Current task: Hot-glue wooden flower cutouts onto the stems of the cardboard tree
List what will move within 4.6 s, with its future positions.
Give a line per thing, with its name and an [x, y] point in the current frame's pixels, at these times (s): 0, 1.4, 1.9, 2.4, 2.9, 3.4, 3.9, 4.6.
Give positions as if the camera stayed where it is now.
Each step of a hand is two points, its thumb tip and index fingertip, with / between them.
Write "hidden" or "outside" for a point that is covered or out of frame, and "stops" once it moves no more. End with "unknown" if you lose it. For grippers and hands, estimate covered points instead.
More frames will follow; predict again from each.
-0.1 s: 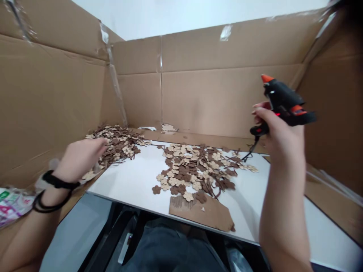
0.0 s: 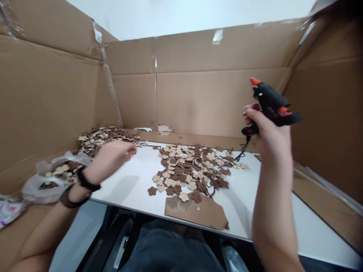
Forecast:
black hot glue gun with orange tip: [271, 104] [229, 123] [230, 123] [226, 125] [223, 121] [230, 117] [237, 113] [233, 112]
brown flower cutout: hidden [202, 123] [202, 125] [201, 127] [200, 132] [205, 128] [211, 121] [206, 117]
right hand: [247, 111]/[249, 108] [233, 114]/[227, 135] [234, 114]/[230, 134] [226, 118]/[231, 134] [208, 132]/[213, 127] [213, 127]/[218, 123] [218, 121]/[224, 119] [213, 119]/[217, 120]

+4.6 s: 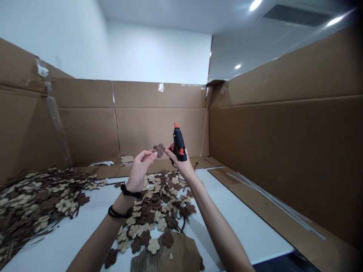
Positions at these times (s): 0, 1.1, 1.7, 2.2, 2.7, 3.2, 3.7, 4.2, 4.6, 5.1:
black hot glue gun with orange tip: [179, 143] [175, 145] [171, 145] [208, 136] [228, 133] [226, 133] [216, 133] [197, 139] [179, 148] [177, 150]
brown flower cutout: [161, 149] [158, 153] [153, 155] hidden hidden hidden hidden hidden hidden hidden
left hand: [158, 153]/[154, 157] [157, 154]/[152, 149] [154, 154]/[150, 140] unknown
right hand: [166, 149]/[169, 150] [161, 153]/[166, 151] [161, 155]/[166, 152] [191, 139]/[196, 139] [208, 135]/[213, 136] [209, 132]/[211, 137] [202, 133]/[200, 140] [192, 138]/[188, 147] [179, 143]/[177, 161] [176, 144]/[177, 160]

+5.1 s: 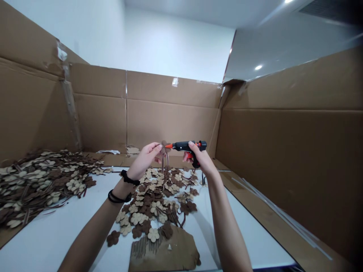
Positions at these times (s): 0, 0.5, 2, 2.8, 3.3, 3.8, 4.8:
black hot glue gun with orange tip: [188, 147] [188, 146] [194, 137] [197, 138] [189, 139] [186, 140] [179, 143]
brown flower cutout with stems: [165, 148] [165, 148] [173, 149] [178, 146] [170, 148] [167, 150] [164, 153]
brown flower cutout: hidden hidden hidden [167, 167] [168, 149] hidden hidden
left hand: [164, 145]/[169, 147] [164, 145]/[168, 149] [162, 184]/[163, 184] [167, 165]/[164, 165] [167, 150]/[161, 154] [168, 151]/[161, 154] [166, 153]/[162, 158]
right hand: [188, 141]/[186, 157] [189, 141]/[191, 157] [179, 146]/[185, 144] [184, 144]/[190, 141] [175, 146]/[179, 144] [172, 147]/[176, 144] [167, 151]/[174, 149]

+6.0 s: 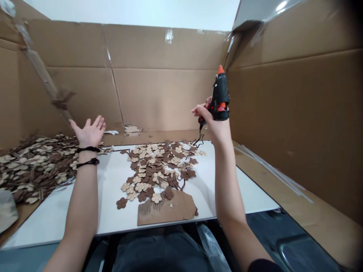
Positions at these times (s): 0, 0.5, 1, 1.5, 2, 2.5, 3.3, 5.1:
black hot glue gun with orange tip: [220, 97] [217, 97] [207, 101] [184, 116] [181, 120] [181, 119] [185, 113] [188, 111]
brown flower cutout: hidden hidden hidden [154, 117] [154, 118] [154, 118] [156, 119] [167, 123]
left hand: [74, 113]/[96, 111] [170, 167]/[172, 167] [169, 145]/[172, 146] [149, 116]/[150, 116] [153, 121]/[150, 111] [154, 122]/[155, 120] [154, 119]/[154, 121] [165, 154]/[168, 155]
right hand: [197, 106]/[204, 105] [197, 105]/[202, 104] [190, 108]/[195, 109] [183, 115]/[178, 129] [181, 115]/[180, 134] [183, 113]/[181, 132] [178, 116]/[183, 125] [174, 121]/[180, 118]

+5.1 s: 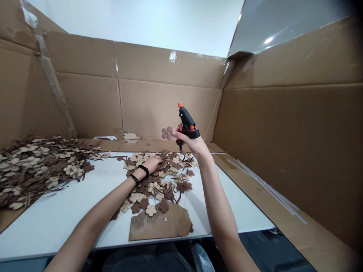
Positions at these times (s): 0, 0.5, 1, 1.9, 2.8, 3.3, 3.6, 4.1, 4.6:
black hot glue gun with orange tip: [188, 124] [193, 121] [179, 126] [174, 127] [172, 129] [218, 115] [221, 115] [226, 116] [195, 123]
brown flower cutout: [167, 133] [172, 129] [164, 137] [159, 138] [143, 133] hidden hidden hidden hidden
left hand: [163, 163]/[165, 164] [162, 140]/[160, 143] [163, 138]/[159, 139] [160, 134]/[155, 137] [144, 134]/[138, 138] unknown
right hand: [174, 133]/[179, 130] [179, 129]/[184, 127] [168, 137]/[172, 134] [163, 139]/[166, 133] [164, 139]/[167, 125] [196, 123]/[199, 116] [200, 122]/[201, 119] [205, 121]/[204, 116] [187, 129]/[184, 134]

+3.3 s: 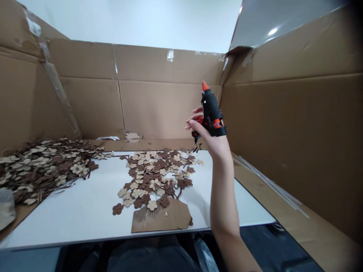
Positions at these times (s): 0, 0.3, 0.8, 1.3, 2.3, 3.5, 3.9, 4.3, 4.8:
black hot glue gun with orange tip: [211, 113] [214, 112] [219, 113] [190, 121] [178, 128] [185, 121] [192, 117] stops
brown flower cutout with stems: hidden hidden hidden [150, 123] [153, 128] [168, 136] [173, 134] [172, 134] [172, 131]
right hand: [191, 121]/[193, 114] [194, 120]/[195, 117] [199, 119]/[199, 114] [182, 127]/[180, 132] [177, 124]/[180, 139] [172, 130]/[178, 128] [176, 128]/[184, 125] stops

